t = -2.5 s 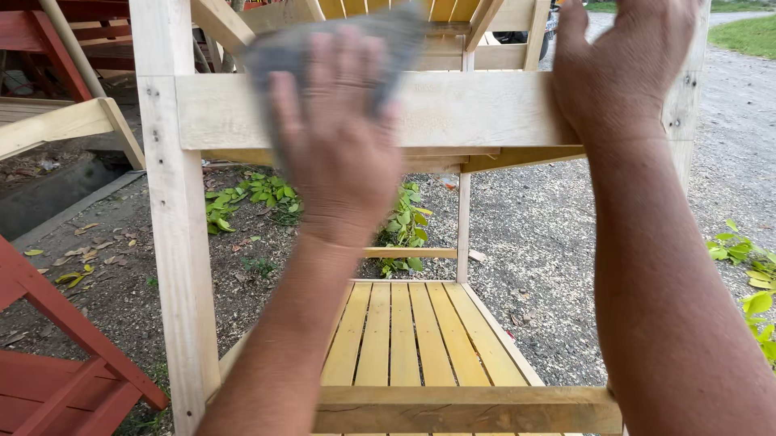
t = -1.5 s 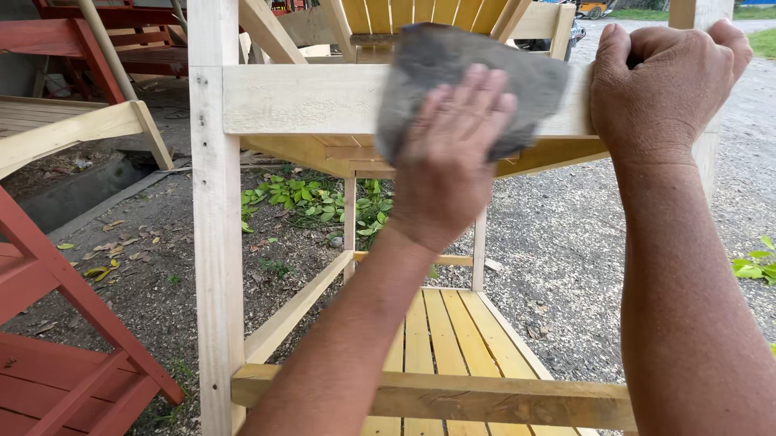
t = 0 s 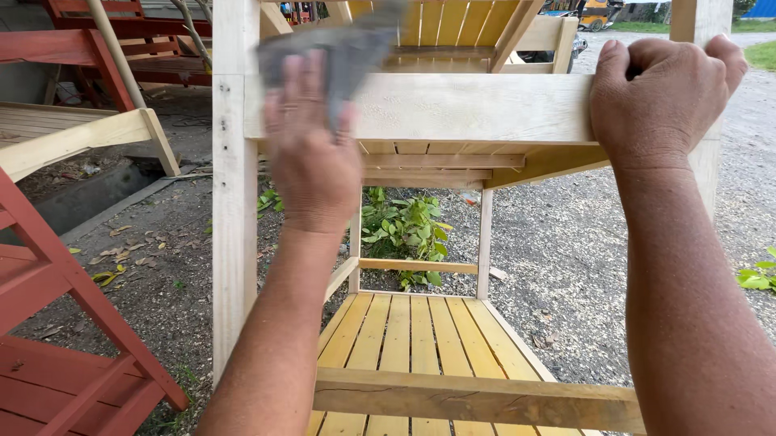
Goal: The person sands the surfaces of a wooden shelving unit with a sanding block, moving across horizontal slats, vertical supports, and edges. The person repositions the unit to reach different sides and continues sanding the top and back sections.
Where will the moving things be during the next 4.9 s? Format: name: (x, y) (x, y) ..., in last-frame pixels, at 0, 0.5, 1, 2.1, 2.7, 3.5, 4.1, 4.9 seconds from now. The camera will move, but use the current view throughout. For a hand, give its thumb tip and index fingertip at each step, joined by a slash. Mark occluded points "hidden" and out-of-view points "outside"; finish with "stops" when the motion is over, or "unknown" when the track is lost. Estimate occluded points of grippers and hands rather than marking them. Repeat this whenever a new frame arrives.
gray sandpaper sheet: (325, 70) (324, 71) (381, 71) (437, 76) (414, 75) (276, 79) (332, 75) (614, 78)
left hand: (358, 107)/(344, 62) (347, 115)/(341, 80) (376, 119)/(393, 74) (454, 104)/(487, 61) (444, 98)/(451, 56) (340, 78)/(315, 37) (393, 78)/(383, 46) (628, 113)/(665, 75)
right hand: (628, 55)/(622, 79) (626, 49)/(617, 72) (622, 41)/(612, 72) (623, 36)/(616, 68) (616, 34)/(609, 77) (611, 58)/(608, 71) (631, 68)/(643, 82) (693, 90)/(646, 106)

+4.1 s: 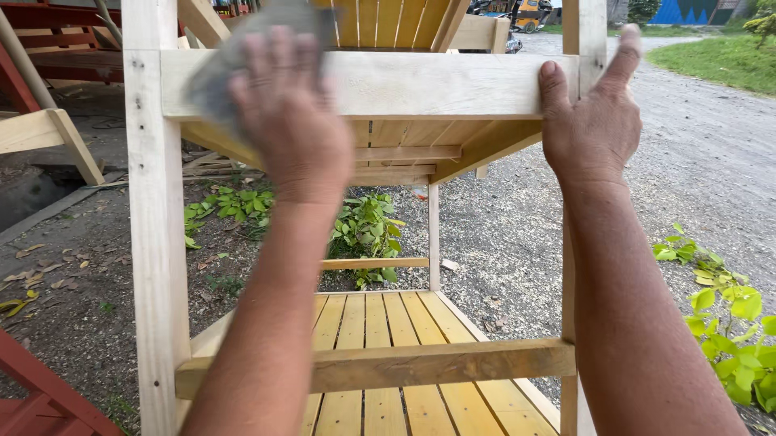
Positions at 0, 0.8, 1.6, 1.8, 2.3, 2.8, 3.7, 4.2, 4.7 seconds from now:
gray sandpaper sheet: (261, 70) (538, 74) (372, 80) (524, 79) (184, 92) (516, 66) (492, 83) (258, 103) (405, 87)
left hand: (327, 74)/(314, 41) (552, 107)/(581, 71) (440, 96)/(442, 58) (535, 103)/(554, 60) (261, 93)/(242, 45) (528, 95)/(556, 54) (513, 106)/(537, 75) (311, 98)/(279, 56) (445, 105)/(463, 75)
right hand: (552, 65)/(564, 79) (605, 85)/(568, 101) (626, 73)/(560, 118) (645, 73)/(564, 118) (609, 65)/(564, 110) (621, 74)/(570, 114) (611, 69)/(579, 122) (606, 67)/(573, 120) (604, 70)/(579, 122)

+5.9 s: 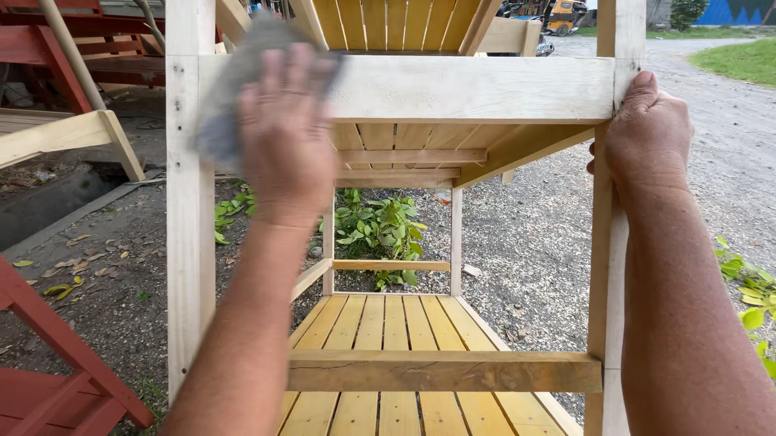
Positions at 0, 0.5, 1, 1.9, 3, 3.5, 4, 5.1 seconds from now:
gray sandpaper sheet: (263, 92) (454, 90) (388, 80) (371, 62) (160, 46) outside (229, 7) (258, 99)
left hand: (321, 103)/(334, 57) (498, 99)/(499, 62) (425, 92)/(442, 58) (425, 69)/(425, 28) outside outside outside (325, 87)/(320, 46)

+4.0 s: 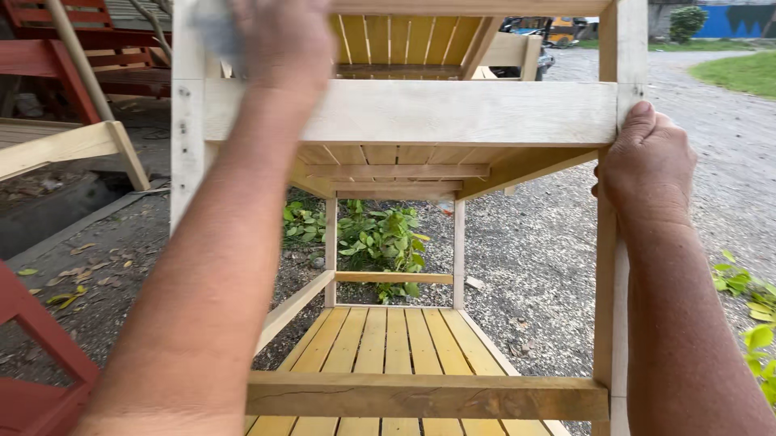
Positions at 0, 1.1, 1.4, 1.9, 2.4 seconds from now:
gray sandpaper sheet: (236, 27) (264, 116) (546, 96) (227, 85) (247, 204)
left hand: (315, 2)/(315, 10) (330, 104)/(325, 65) (567, 123)/(592, 94) (282, 98)/(285, 64) (270, 251)/(269, 213)
right hand: (640, 99)/(616, 140) (662, 85)/(613, 139) (660, 88)/(626, 145) (633, 108)/(637, 118) (388, 106)/(421, 57)

